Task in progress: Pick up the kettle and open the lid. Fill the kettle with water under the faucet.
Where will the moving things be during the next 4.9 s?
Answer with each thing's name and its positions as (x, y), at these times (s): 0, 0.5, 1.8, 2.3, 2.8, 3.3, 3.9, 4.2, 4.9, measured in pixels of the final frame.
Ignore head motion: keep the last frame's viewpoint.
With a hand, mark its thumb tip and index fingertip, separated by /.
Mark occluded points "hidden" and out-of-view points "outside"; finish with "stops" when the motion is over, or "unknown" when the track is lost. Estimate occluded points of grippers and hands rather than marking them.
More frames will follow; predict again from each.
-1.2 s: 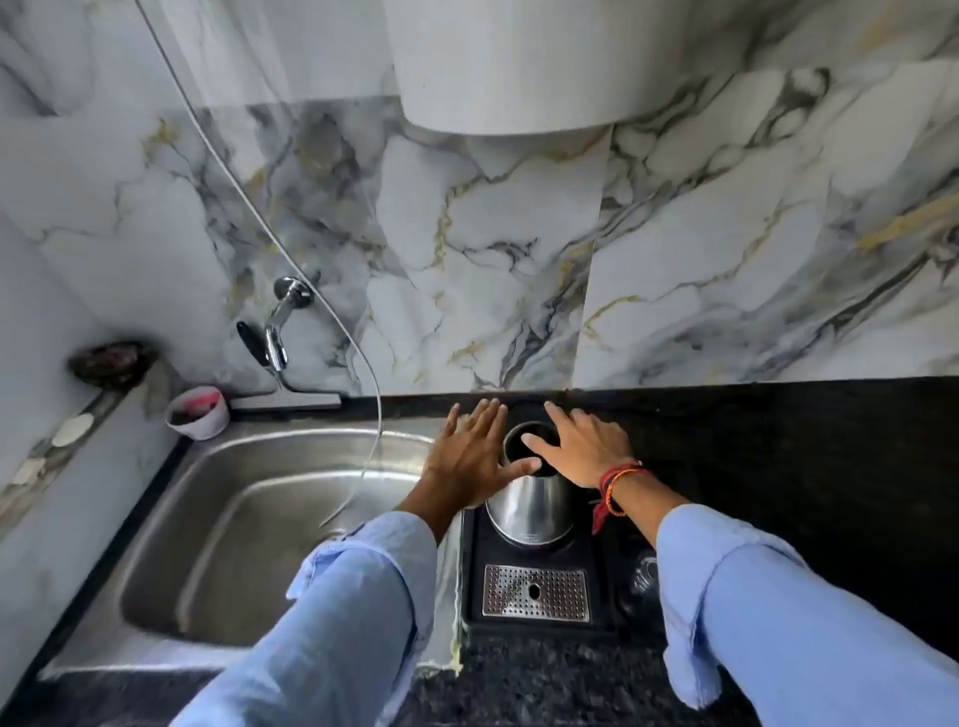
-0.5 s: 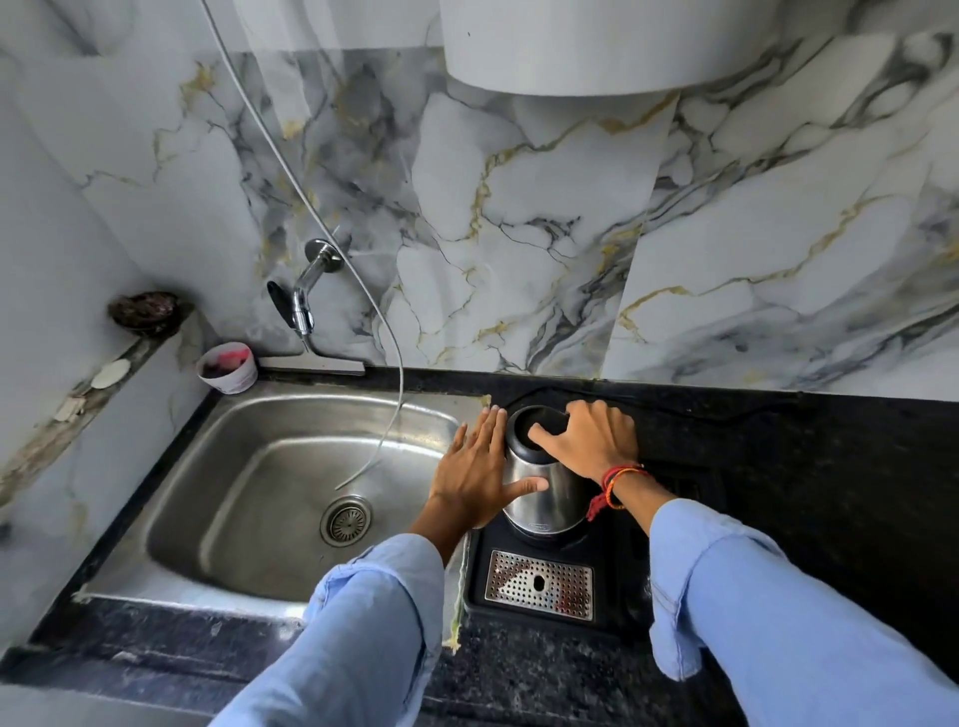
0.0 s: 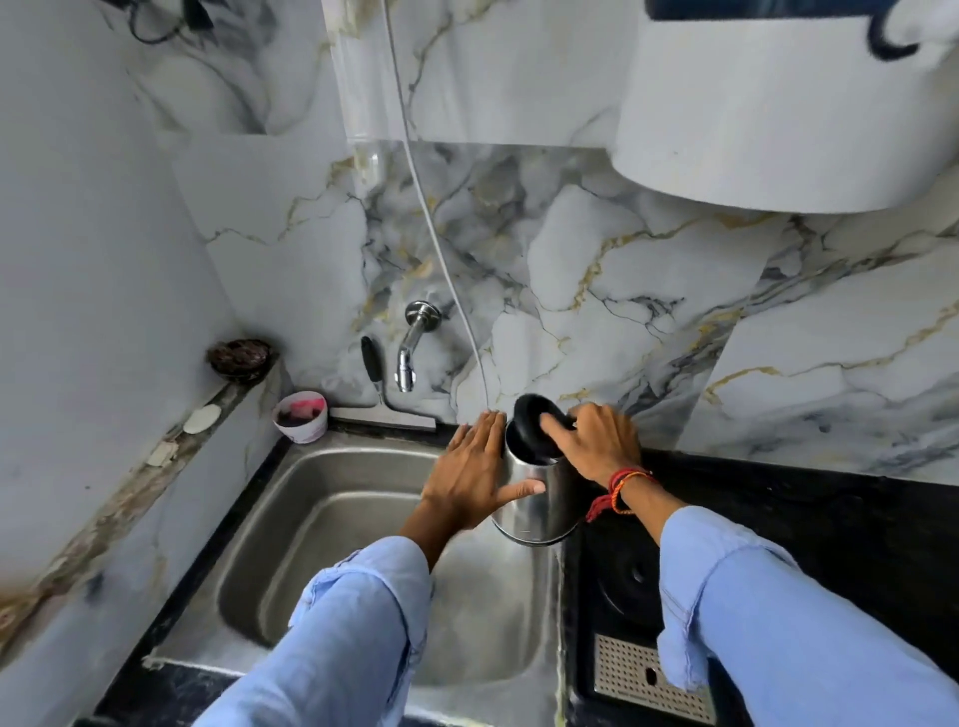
steel electric kettle with black lid: (539, 480) (401, 464) (399, 442) (406, 441) (405, 440) (398, 437) stops
left hand: (541, 483)/(498, 412) (402, 447)/(394, 413) (398, 426)/(390, 390) (404, 445)/(389, 391) (403, 443)/(388, 391) (398, 440)/(385, 390) (399, 439)/(384, 388) (399, 437)/(382, 385) (416, 377)/(405, 383)
right hand: (543, 415)/(567, 433) (452, 388)/(449, 421) (450, 380)/(446, 412) (451, 376)/(453, 411) (451, 375)/(450, 409) (445, 372)/(442, 406) stops

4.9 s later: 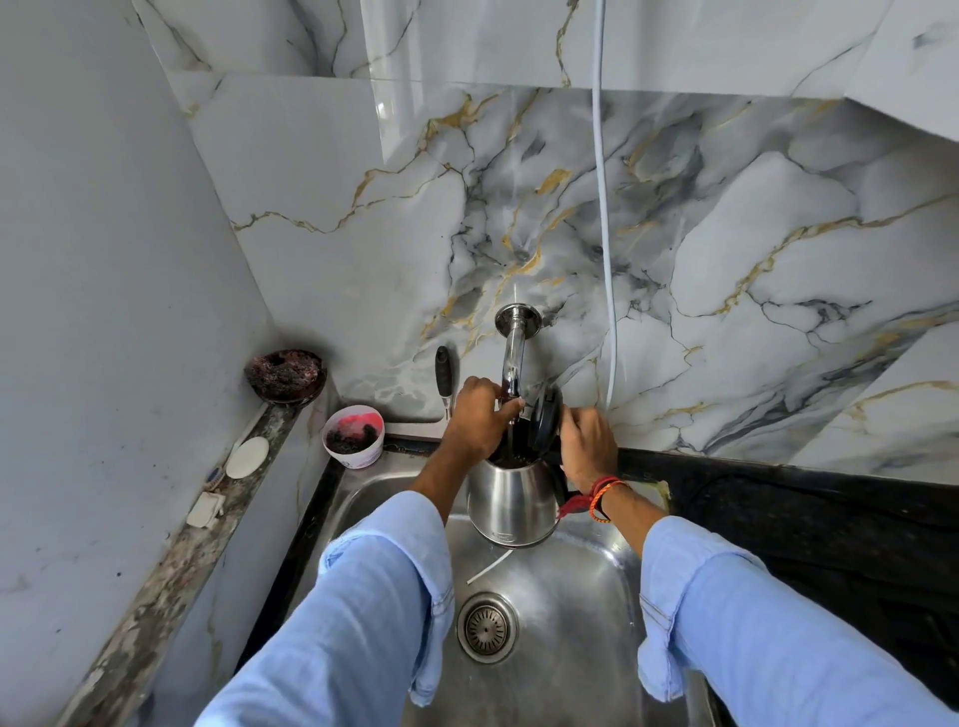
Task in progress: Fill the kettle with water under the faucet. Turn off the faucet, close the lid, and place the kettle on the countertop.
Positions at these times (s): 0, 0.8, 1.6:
steel electric kettle with black lid: (514, 484) (568, 532) (733, 572)
left hand: (520, 402)/(501, 407) (554, 438)/(556, 452) (779, 575)/(698, 450)
right hand: (559, 401)/(558, 441) (600, 432)/(612, 480) (761, 467)/(787, 516)

